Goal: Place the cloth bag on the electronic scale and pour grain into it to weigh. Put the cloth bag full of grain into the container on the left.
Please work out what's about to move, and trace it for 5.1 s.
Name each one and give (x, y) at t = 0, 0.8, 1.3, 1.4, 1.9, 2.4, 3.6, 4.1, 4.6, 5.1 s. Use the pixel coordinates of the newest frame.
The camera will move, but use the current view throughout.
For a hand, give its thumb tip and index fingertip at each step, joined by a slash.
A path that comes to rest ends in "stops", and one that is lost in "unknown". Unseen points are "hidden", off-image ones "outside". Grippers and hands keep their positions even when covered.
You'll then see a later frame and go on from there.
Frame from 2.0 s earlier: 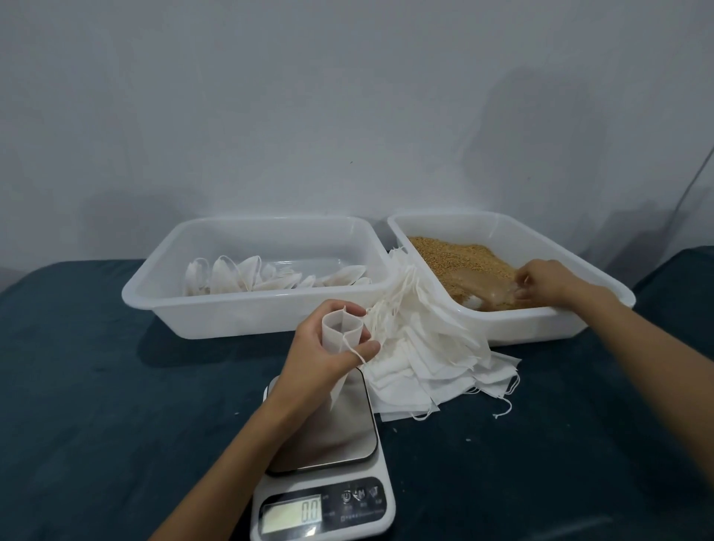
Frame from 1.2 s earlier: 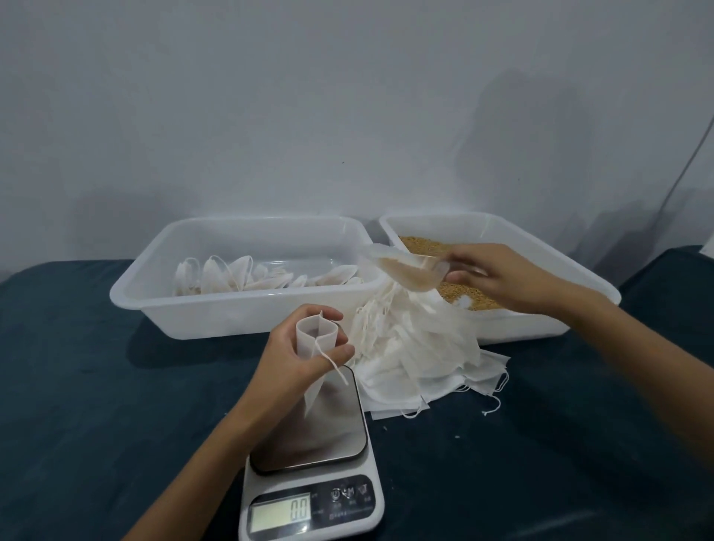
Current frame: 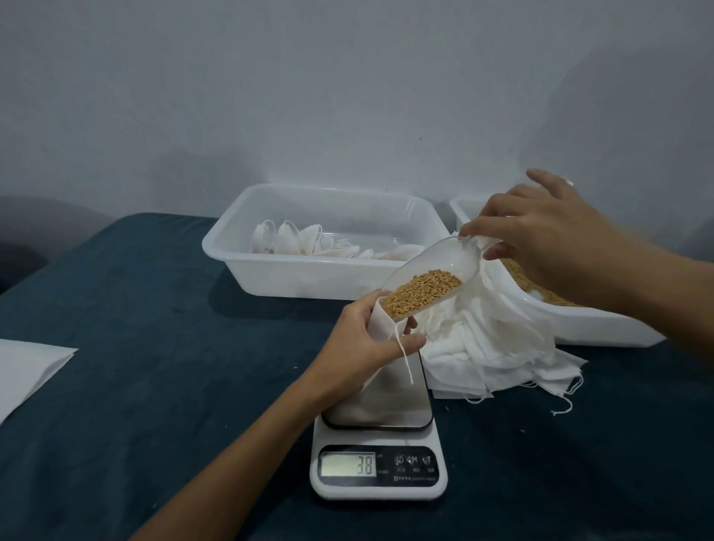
clear plastic scoop: (437, 276) (435, 272) (422, 258) (419, 259) (448, 233) (539, 227) (533, 283) stops
white drawstring cloth bag: (385, 332) (384, 334) (379, 335) (378, 335) (374, 336) (373, 336) (374, 334) (378, 330) (374, 313) (395, 325)
left hand: (421, 338)/(411, 305) (420, 338)/(410, 307) (413, 326)/(405, 303) (411, 327)/(401, 300) (414, 326)/(389, 278) (417, 326)/(382, 269) (411, 325)/(383, 271) (405, 327)/(388, 276) (385, 307)/(385, 305) (416, 333)/(391, 346)
right hand: (491, 255)/(466, 235) (497, 243)/(471, 225) (490, 208)/(442, 208) (486, 205)/(441, 209) (499, 229)/(489, 201) (553, 231)/(555, 237) (385, 291)/(396, 315) (389, 314)/(388, 325) (397, 312)/(396, 303) (446, 285)/(453, 277)

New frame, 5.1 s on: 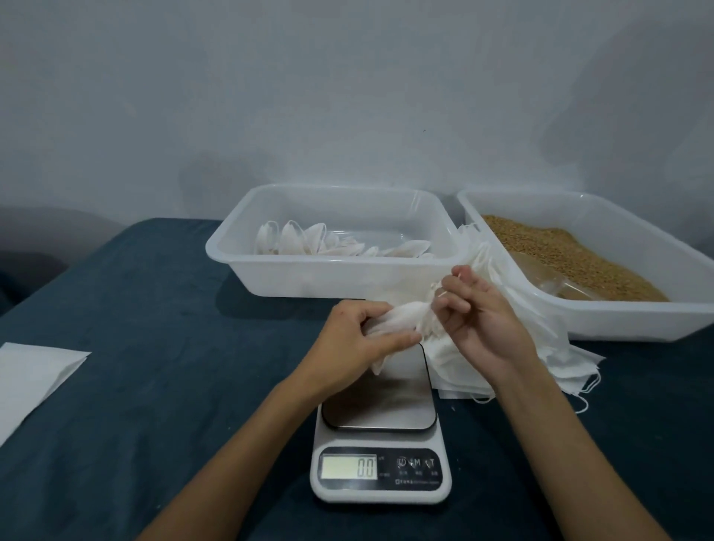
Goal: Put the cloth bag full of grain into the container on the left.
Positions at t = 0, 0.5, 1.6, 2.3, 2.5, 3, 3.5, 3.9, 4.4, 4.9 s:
white drawstring cloth bag: (396, 323) (348, 236) hidden hidden hidden hidden hidden hidden hidden hidden
white drawstring cloth bag: hidden hidden (386, 308) (404, 294) (401, 314) (410, 318) (418, 316) (409, 310) (408, 293) (409, 294)
left hand: (417, 332)/(393, 345) (351, 223)/(359, 235) (368, 291)/(370, 297) (376, 287)/(391, 288) (406, 297)/(410, 296) (400, 303)/(397, 305) (412, 311)/(417, 310) (398, 301)/(402, 299) (392, 285)/(375, 262) (396, 303)/(393, 300)
right hand: (448, 281)/(456, 272) (512, 258)/(485, 274) (512, 293)/(497, 325) (410, 300)/(412, 291) (421, 305)/(421, 310) (421, 301)/(438, 302) (412, 307)/(428, 308) (426, 316)/(407, 306) (436, 290)/(422, 295) (438, 292)/(435, 295)

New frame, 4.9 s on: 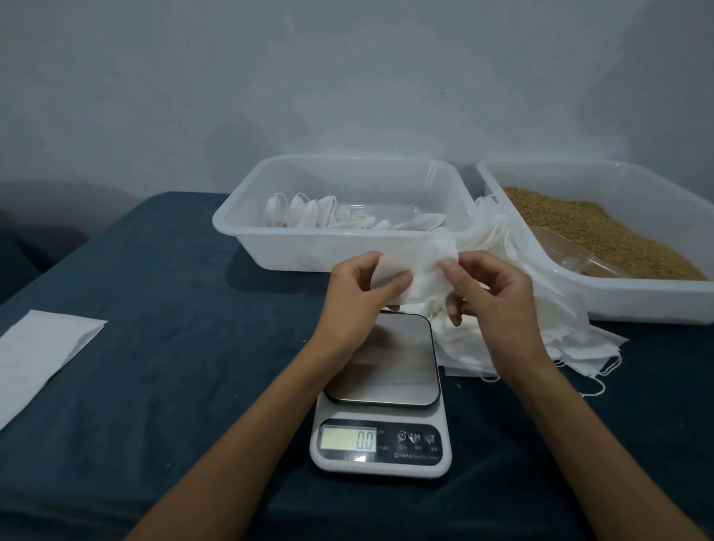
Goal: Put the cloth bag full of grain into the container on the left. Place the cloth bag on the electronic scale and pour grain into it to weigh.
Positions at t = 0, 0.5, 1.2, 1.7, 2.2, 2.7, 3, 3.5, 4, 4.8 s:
clear plastic scoop: (564, 252) (564, 252) (564, 252) (564, 252) (564, 252) (564, 252) (564, 252) (564, 252) (568, 250) (667, 240)
white drawstring cloth bag: (416, 268) (420, 275) (403, 288) (409, 294) (414, 285) (415, 298) (410, 301) (409, 299) (407, 300) (402, 299)
left hand: (403, 277)/(400, 274) (388, 248)/(386, 285) (377, 262)/(378, 255) (385, 263)/(387, 257) (429, 300)/(417, 250) (444, 315)/(446, 278) (447, 307)/(433, 261) (447, 309)/(433, 278) (445, 309)/(434, 276) (441, 305)/(428, 274)
right hand: (446, 266)/(444, 269) (439, 270)/(422, 276) (448, 265)/(415, 296) (496, 246)/(398, 280) (502, 223)/(412, 270) (423, 213)/(407, 294) (405, 207)/(398, 289) (525, 177)/(529, 197) (584, 274)/(606, 262) (713, 250)/outside

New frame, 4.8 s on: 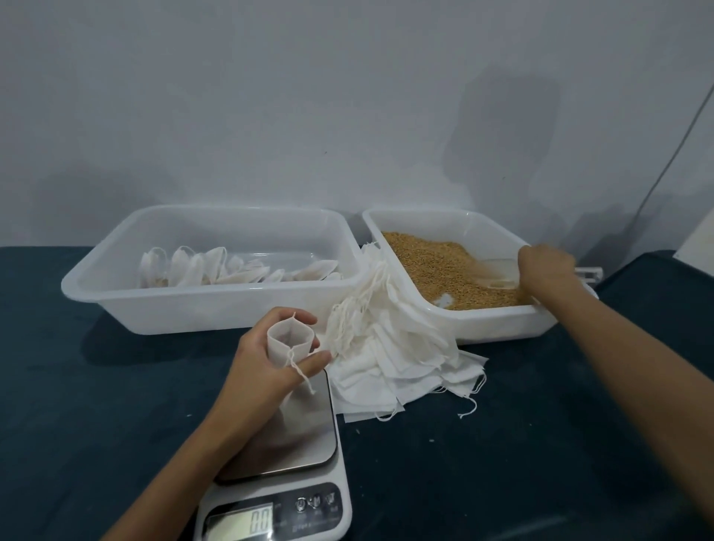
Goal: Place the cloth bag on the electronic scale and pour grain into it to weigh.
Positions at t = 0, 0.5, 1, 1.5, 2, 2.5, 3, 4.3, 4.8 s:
clear plastic scoop: (504, 273) (463, 295) (471, 289) (436, 259) (351, 295) (346, 301) (340, 299) stops
white drawstring cloth bag: (291, 355) (291, 355) (289, 354) (290, 354) (295, 355) (295, 358) (293, 358) (284, 370) (285, 370)
left hand: (330, 356)/(316, 327) (329, 356)/(316, 325) (327, 355)/(315, 326) (327, 354)/(317, 327) (327, 355)/(313, 340) (331, 355)/(318, 325) (331, 354)/(315, 320) (330, 349)/(311, 307) (329, 351)/(310, 305)
right hand: (532, 279)/(532, 269) (493, 298)/(489, 296) (503, 295)/(503, 285) (469, 270)/(465, 262) (404, 286)/(384, 276) (398, 279)/(374, 264) (396, 275)/(370, 259) (390, 274)/(365, 256) (390, 273)/(365, 255)

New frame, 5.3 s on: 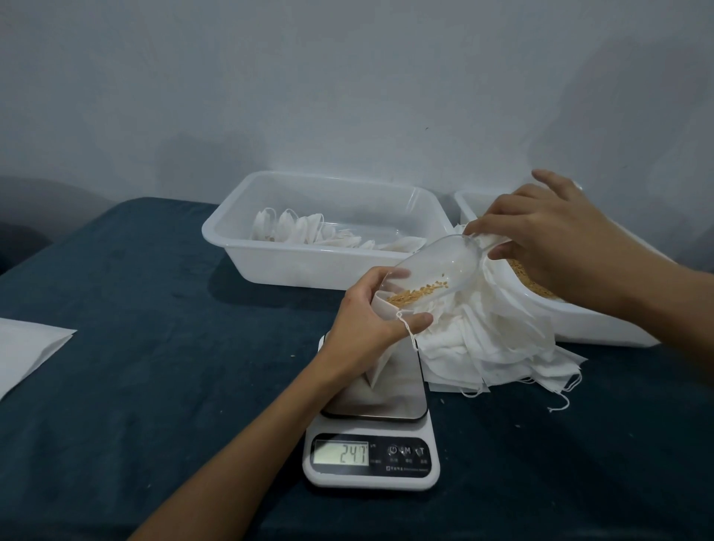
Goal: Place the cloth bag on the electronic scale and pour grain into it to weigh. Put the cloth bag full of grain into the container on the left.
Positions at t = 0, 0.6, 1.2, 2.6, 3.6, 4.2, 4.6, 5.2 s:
clear plastic scoop: (435, 272) (440, 277) (538, 243) (534, 279) stops
white drawstring cloth bag: (387, 330) (387, 331) (384, 323) (365, 293) (337, 233) hidden hidden hidden
white drawstring cloth bag: hidden hidden hidden hidden hidden hidden (401, 307) (374, 286)
left hand: (432, 318)/(413, 273) (426, 318)/(410, 274) (391, 278)/(406, 291) (386, 282)/(373, 250) (348, 206)/(341, 208) (419, 316)/(406, 317) (426, 312)/(399, 316) (358, 253)/(377, 263)
right hand: (497, 252)/(473, 231) (494, 265)/(471, 249) (566, 258)/(578, 269) (407, 271)/(405, 276) (496, 238)/(476, 244) (500, 234)/(480, 242) (494, 235)/(475, 243) (409, 259)/(410, 247)

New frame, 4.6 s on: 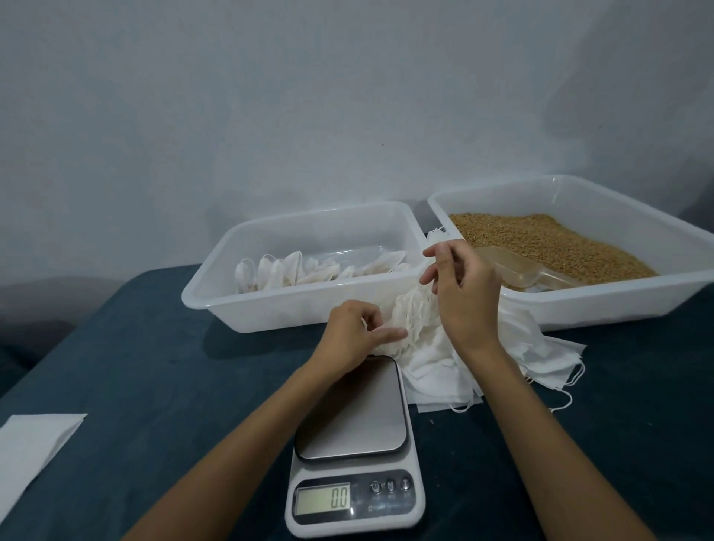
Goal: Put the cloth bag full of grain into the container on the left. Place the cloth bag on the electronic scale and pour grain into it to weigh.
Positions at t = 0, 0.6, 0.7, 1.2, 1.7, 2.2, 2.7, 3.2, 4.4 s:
white drawstring cloth bag: (377, 330) (339, 317) (344, 319) (350, 323) (355, 316) (354, 325) (359, 316) (357, 324) (343, 315)
left hand: (404, 330)/(376, 340) (316, 289)/(338, 294) (315, 288)/(337, 297) (347, 313)/(341, 298) (331, 294)/(340, 291) (332, 303)/(341, 309) (357, 316)/(354, 319) (343, 305)/(348, 318) (320, 320)/(339, 311)
right hand: (442, 242)/(428, 253) (360, 286)/(365, 271) (355, 298)/(355, 287) (362, 291)/(357, 299) (370, 292)/(356, 298) (363, 301)/(356, 305) (363, 304)/(363, 313) (356, 309)/(353, 317) (350, 306)/(352, 314)

